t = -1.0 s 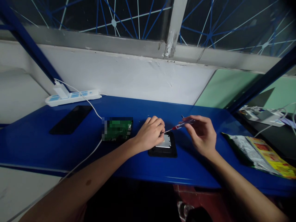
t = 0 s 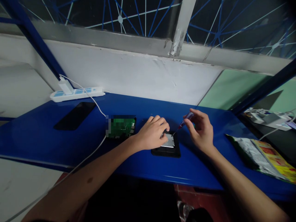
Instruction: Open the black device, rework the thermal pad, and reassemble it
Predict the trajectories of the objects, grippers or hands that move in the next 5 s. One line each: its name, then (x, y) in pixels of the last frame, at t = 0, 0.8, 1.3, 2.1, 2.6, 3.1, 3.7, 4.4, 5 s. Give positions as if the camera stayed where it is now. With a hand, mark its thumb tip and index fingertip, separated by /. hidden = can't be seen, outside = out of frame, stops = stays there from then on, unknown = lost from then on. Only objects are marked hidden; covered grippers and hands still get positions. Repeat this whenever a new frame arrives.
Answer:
left hand: (164, 134)/(168, 132) (168, 161)/(168, 135) (164, 162)/(167, 137) (165, 161)/(167, 138) (166, 162)/(168, 139) stops
right hand: (185, 122)/(190, 110) (185, 122)/(188, 109) (188, 121)/(188, 108) (192, 122)/(188, 110) (184, 122)/(190, 110) (185, 122)/(187, 113) (189, 123)/(190, 107) stops

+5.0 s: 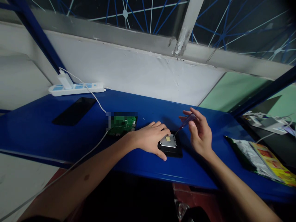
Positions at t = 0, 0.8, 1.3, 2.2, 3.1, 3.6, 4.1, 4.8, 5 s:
clear and red screwdriver: (184, 124) (184, 124) (184, 125) (184, 124) (183, 126) (183, 126) (183, 126) (175, 115) (167, 112)
left hand: (168, 162)/(169, 138) (168, 162)/(169, 138) (168, 162)/(169, 138) (167, 161)/(169, 137) (168, 161)/(169, 138) (169, 161)/(169, 138) (167, 162)/(168, 138) (151, 108)/(151, 108) (149, 109)/(149, 109)
right hand: (189, 123)/(191, 109) (191, 122)/(193, 108) (190, 123)/(189, 113) (190, 122)/(191, 109) (191, 122)/(191, 110) (187, 122)/(187, 115) (185, 121)/(187, 113) (178, 112)/(182, 103) (169, 111)/(173, 104)

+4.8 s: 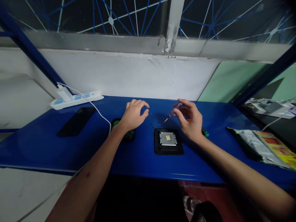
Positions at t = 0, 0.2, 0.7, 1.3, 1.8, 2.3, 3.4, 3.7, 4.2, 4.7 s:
clear and red screwdriver: (172, 113) (164, 112) (164, 114) (163, 114) (172, 116) (190, 126) (189, 128) (190, 128) (189, 127) (184, 126)
left hand: (148, 110)/(149, 109) (146, 111)/(147, 110) (148, 113)/(149, 112) (148, 113)/(150, 112) (151, 117)/(154, 116) (165, 132)/(170, 137) (167, 139)/(172, 145) (168, 141)/(176, 147) (168, 142)/(176, 146) (173, 149)/(173, 134)
right hand: (175, 110)/(177, 101) (165, 110)/(168, 102) (166, 112)/(168, 105) (165, 113)/(168, 106) (176, 113)/(180, 104) (195, 118)/(198, 112) (193, 120)/(195, 113) (193, 120)/(195, 113) (194, 121)/(196, 113) (184, 127)/(182, 116)

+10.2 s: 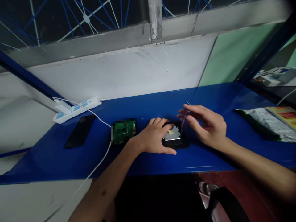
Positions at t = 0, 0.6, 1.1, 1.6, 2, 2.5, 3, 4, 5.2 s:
clear and red screwdriver: (184, 121) (185, 122) (184, 122) (186, 123) (184, 124) (184, 123) (185, 121) (165, 112) (165, 112)
left hand: (177, 156)/(176, 126) (177, 156)/(177, 126) (177, 156)/(176, 126) (177, 156)/(177, 127) (177, 156)/(176, 126) (177, 156)/(176, 127) (176, 156)/(175, 127) (144, 106)/(147, 110) (146, 106)/(151, 111)
right hand: (188, 120)/(185, 106) (191, 118)/(185, 106) (190, 118)/(185, 104) (193, 119)/(185, 107) (185, 123)/(185, 112) (183, 119)/(182, 111) (182, 121)/(181, 108) (168, 110)/(169, 101) (169, 108)/(171, 99)

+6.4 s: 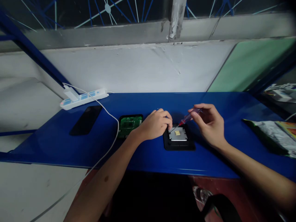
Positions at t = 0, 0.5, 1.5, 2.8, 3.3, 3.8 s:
clear and red screwdriver: (185, 120) (185, 121) (185, 122) (183, 119) (181, 118) (172, 119)
right hand: (191, 113)/(195, 107) (192, 114)/(195, 107) (191, 115)/(194, 108) (190, 112)/(193, 107) (187, 112)/(188, 104) (177, 114)/(170, 106)

